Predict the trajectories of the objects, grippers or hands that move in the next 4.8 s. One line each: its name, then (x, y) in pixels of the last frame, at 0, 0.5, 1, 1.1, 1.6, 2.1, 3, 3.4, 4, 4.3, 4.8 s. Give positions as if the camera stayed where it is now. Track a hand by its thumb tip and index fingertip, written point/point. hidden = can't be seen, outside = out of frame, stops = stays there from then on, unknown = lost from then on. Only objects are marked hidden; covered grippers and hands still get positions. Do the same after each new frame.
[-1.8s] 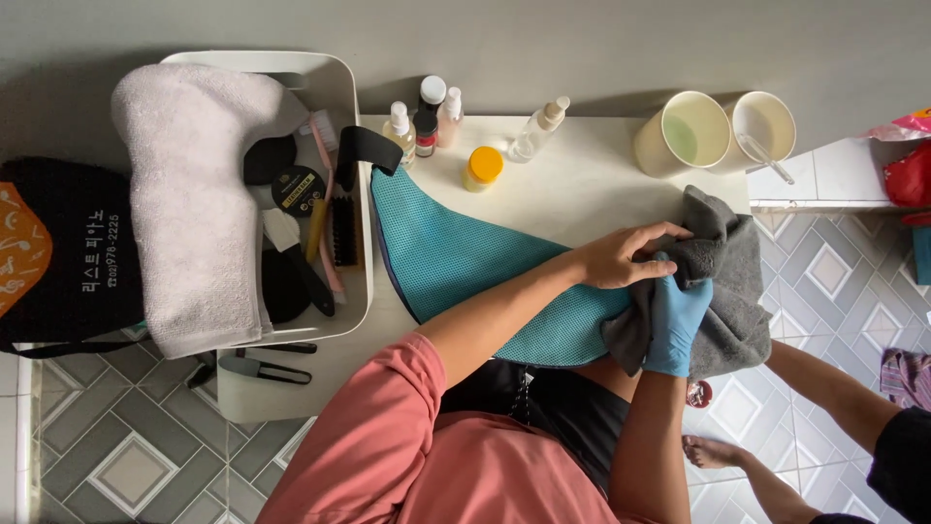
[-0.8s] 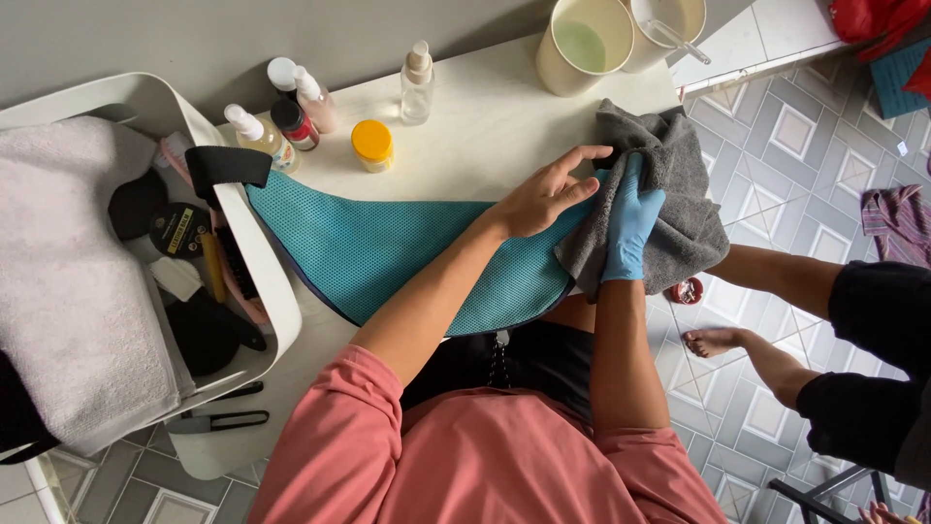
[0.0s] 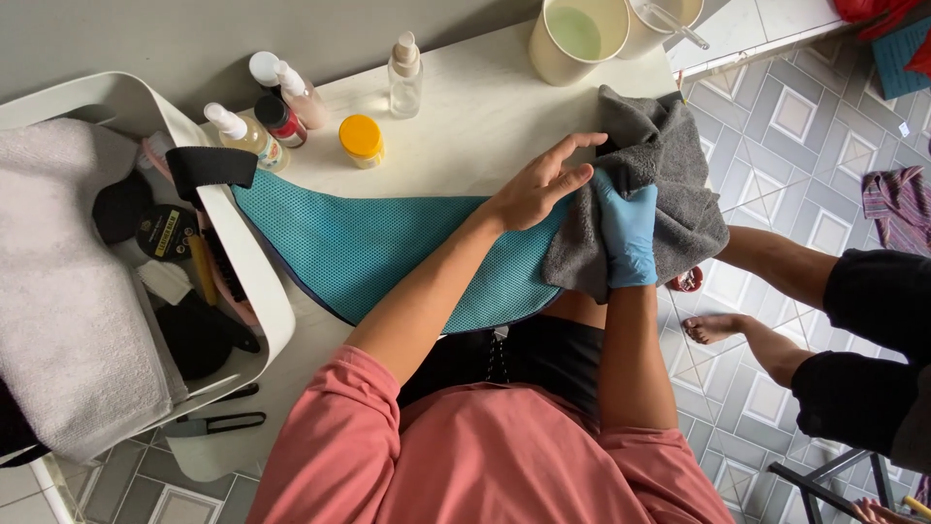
gray towel: (658, 182) (658, 182) (656, 181) (656, 179) (650, 184) (664, 186) (653, 177) (658, 185) (660, 190) (660, 193) (662, 200)
right hand: (580, 156)/(604, 153) (574, 179)/(604, 155) (591, 179)/(626, 157) (592, 176)/(612, 155) (611, 175)/(635, 155) (620, 169)/(627, 180) (582, 169)/(604, 153) (644, 151)/(648, 153) (590, 171)/(607, 158) (618, 168)/(621, 160) (617, 157)/(621, 154)

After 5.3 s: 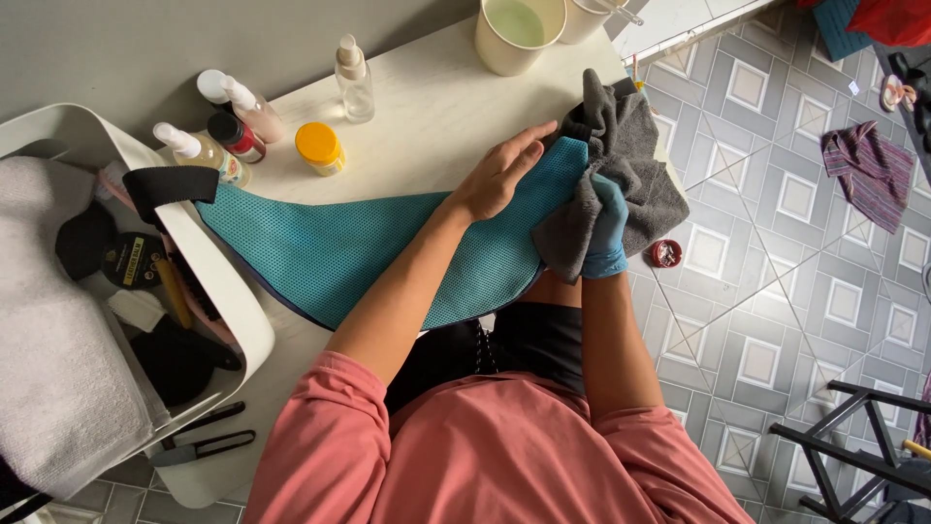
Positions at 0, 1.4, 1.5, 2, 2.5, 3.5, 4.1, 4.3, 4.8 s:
teal mesh waist bag: (378, 253) (377, 252) (379, 251) (391, 244) (401, 237) (400, 239) (400, 237) (401, 237) (422, 223)
left hand: (535, 145)/(556, 125) (533, 145)/(563, 132) (536, 142)/(562, 128) (547, 163)/(558, 141) (547, 168)/(559, 138) (554, 180)/(564, 136) (556, 185)/(565, 131) (554, 185)/(564, 127) (555, 172)/(565, 135)
right hand: (605, 180)/(598, 182) (599, 107)/(588, 122) (604, 115)/(616, 142) (618, 138)/(604, 148) (615, 150)/(593, 143) (614, 153)/(590, 138) (612, 157)/(595, 154) (600, 165)/(588, 156) (582, 171)/(581, 155)

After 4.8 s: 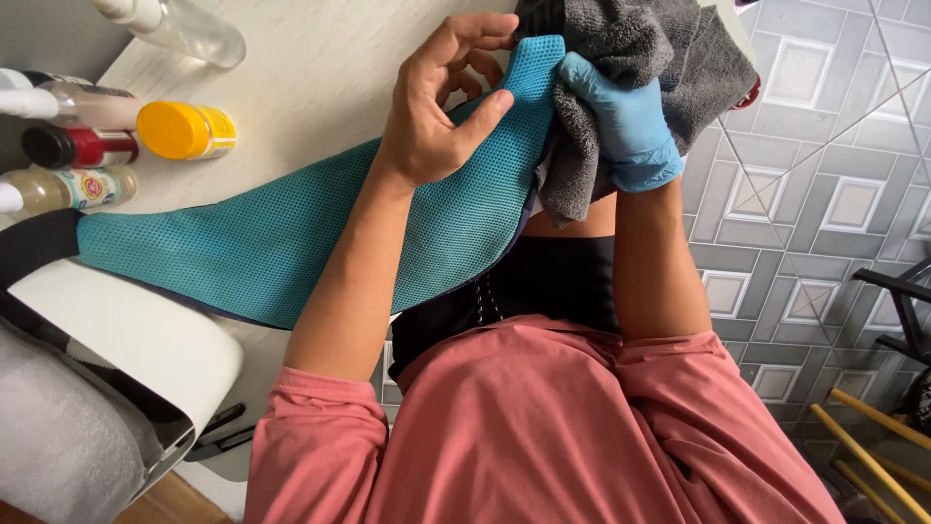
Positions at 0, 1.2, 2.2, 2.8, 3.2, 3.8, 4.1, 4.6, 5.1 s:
gray towel: (637, 61) (650, 72) (638, 132) (603, 112) (594, 121) (599, 78) (590, 124) (607, 91) (604, 86)
teal mesh waist bag: (323, 230) (325, 227) (309, 271) (314, 249) stops
left hand: (508, 94)/(510, 30) (510, 74)/(519, 29) (463, 195)/(421, 116) (471, 222)/(401, 130) (457, 238)/(401, 129) (471, 222)/(401, 130) (462, 229)/(400, 130) (472, 222)/(399, 128) (474, 222)/(400, 129)
right hand: (566, 62)/(565, 30) (565, 61)/(562, 31) (530, 200)/(540, 190) (467, 221)/(485, 201) (443, 225)/(480, 218) (478, 120)/(503, 119) (434, 224)/(476, 213) (469, 144)/(492, 141) (458, 164)/(505, 166)

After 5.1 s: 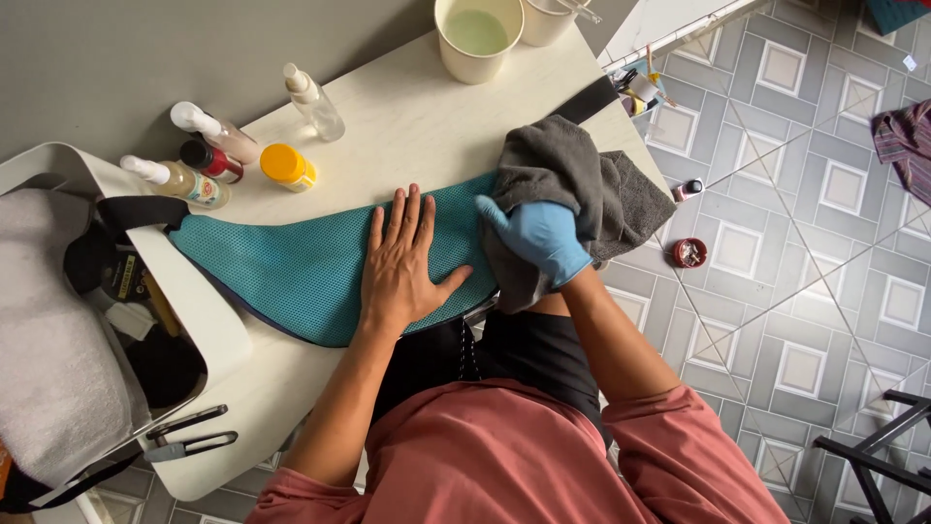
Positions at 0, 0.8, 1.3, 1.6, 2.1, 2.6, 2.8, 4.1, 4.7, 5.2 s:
gray towel: (570, 192) (566, 193) (607, 245) (678, 243) (598, 185) (622, 189) (613, 196) (594, 200) (572, 205) (582, 200)
right hand: (467, 224)/(499, 238) (471, 197)/(502, 216) (659, 262)/(656, 258) (649, 251)/(653, 232) (530, 175)/(553, 169) (568, 150)/(612, 149) (574, 151)/(595, 138) (565, 190)/(590, 147) stops

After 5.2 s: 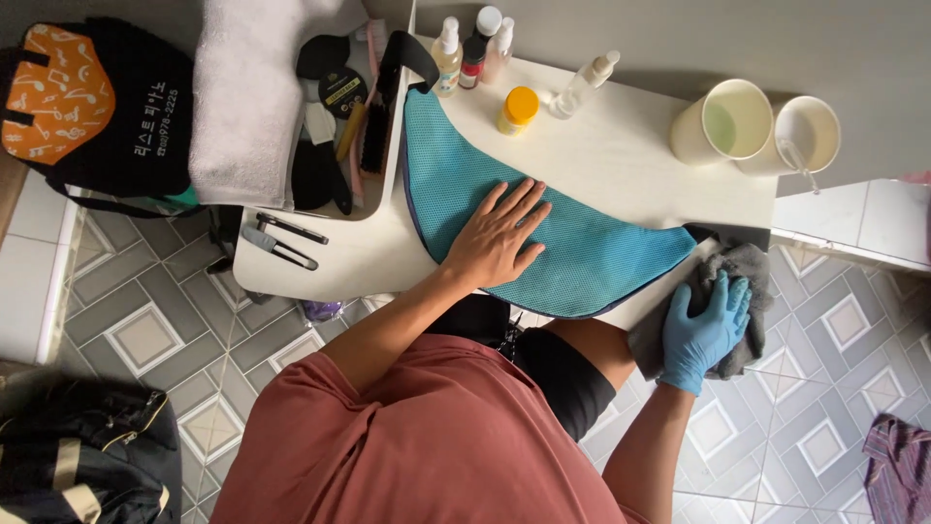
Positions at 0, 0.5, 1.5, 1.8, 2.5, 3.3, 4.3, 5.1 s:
white toothbrush: (801, 166) (801, 166) (800, 162) (816, 160) hidden hidden (671, 288) (642, 300)
left hand: (542, 247)/(550, 207) (547, 247)/(552, 208) (551, 247)/(557, 205) (553, 243)/(558, 201) (554, 243)/(558, 202) (555, 242)/(559, 200) (594, 301)/(597, 236) (588, 304)/(597, 233)
right hand: (679, 290)/(723, 273) (679, 288)/(723, 272) (814, 176)/(811, 177) (842, 181)/(828, 188) (772, 153)/(774, 149) (752, 173)/(738, 140) (686, 322)/(684, 297) (661, 333)/(653, 311)

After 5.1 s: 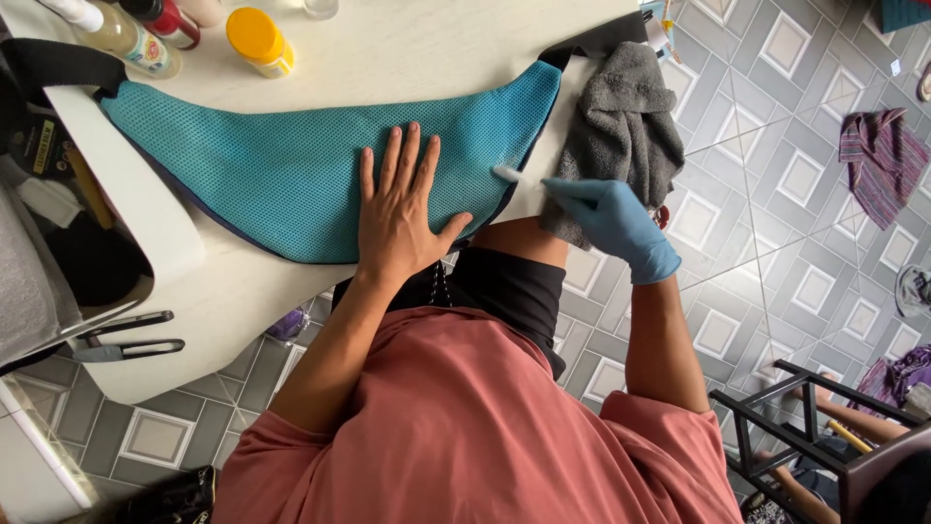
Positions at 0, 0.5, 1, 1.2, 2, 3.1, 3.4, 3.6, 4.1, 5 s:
white toothbrush: (527, 180) (529, 168) (551, 138) (529, 159) (506, 165) (538, 152) (537, 156) (546, 147) (531, 177) (535, 177)
right hand: (562, 203)/(544, 185) (551, 195)/(538, 170) (571, 177)/(564, 149) (550, 189)/(539, 164) (526, 198)/(518, 173) (561, 187)/(554, 167) (558, 188)/(549, 166) (571, 178)/(566, 154) (559, 198)/(546, 175) (570, 201)/(552, 175)

